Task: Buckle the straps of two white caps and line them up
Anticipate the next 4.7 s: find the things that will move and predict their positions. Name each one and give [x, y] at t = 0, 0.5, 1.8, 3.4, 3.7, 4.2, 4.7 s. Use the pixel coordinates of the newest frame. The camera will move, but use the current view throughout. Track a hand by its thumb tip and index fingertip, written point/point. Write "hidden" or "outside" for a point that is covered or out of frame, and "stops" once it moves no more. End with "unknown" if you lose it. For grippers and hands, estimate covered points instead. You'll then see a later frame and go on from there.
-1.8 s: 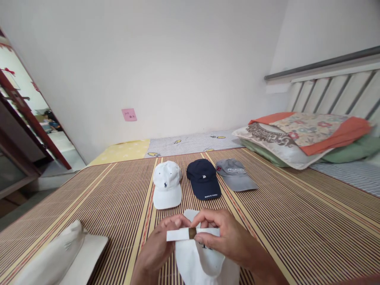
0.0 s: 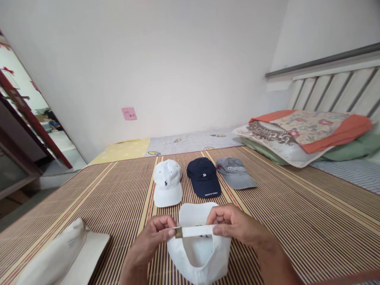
white cap with CK logo: [199, 245] [191, 248] [191, 236] [196, 230] [197, 229] [206, 226] [199, 226]
left hand: [176, 229]/[172, 238] [165, 218]/[164, 227] [159, 205]/[170, 202] unknown
right hand: [211, 233]/[209, 231] [212, 245]/[206, 235] [221, 206]/[201, 213] [224, 190]/[200, 188] [220, 188]/[203, 184] [232, 188]/[216, 183] [226, 188]/[209, 182]

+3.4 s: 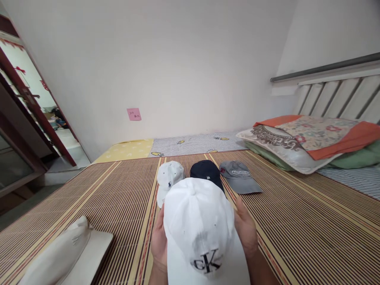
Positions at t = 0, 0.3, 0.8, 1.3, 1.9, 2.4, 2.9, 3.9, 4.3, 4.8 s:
white cap with CK logo: [202, 234] [203, 232] [212, 230] [205, 229] [208, 232] [248, 237] [260, 233] stops
navy baseball cap: [206, 173] [206, 173] [206, 173] [206, 173] [206, 173] [206, 173] [206, 173] [206, 173] [227, 179] [213, 175]
right hand: [231, 193]/[205, 191] [226, 191]/[208, 186] [237, 192]/[222, 186] [232, 191]/[215, 185] [226, 195]/[218, 193] [261, 201]/[249, 193] [273, 200]/[266, 195] [283, 202]/[275, 197] [284, 200]/[276, 197] [278, 198]/[272, 195]

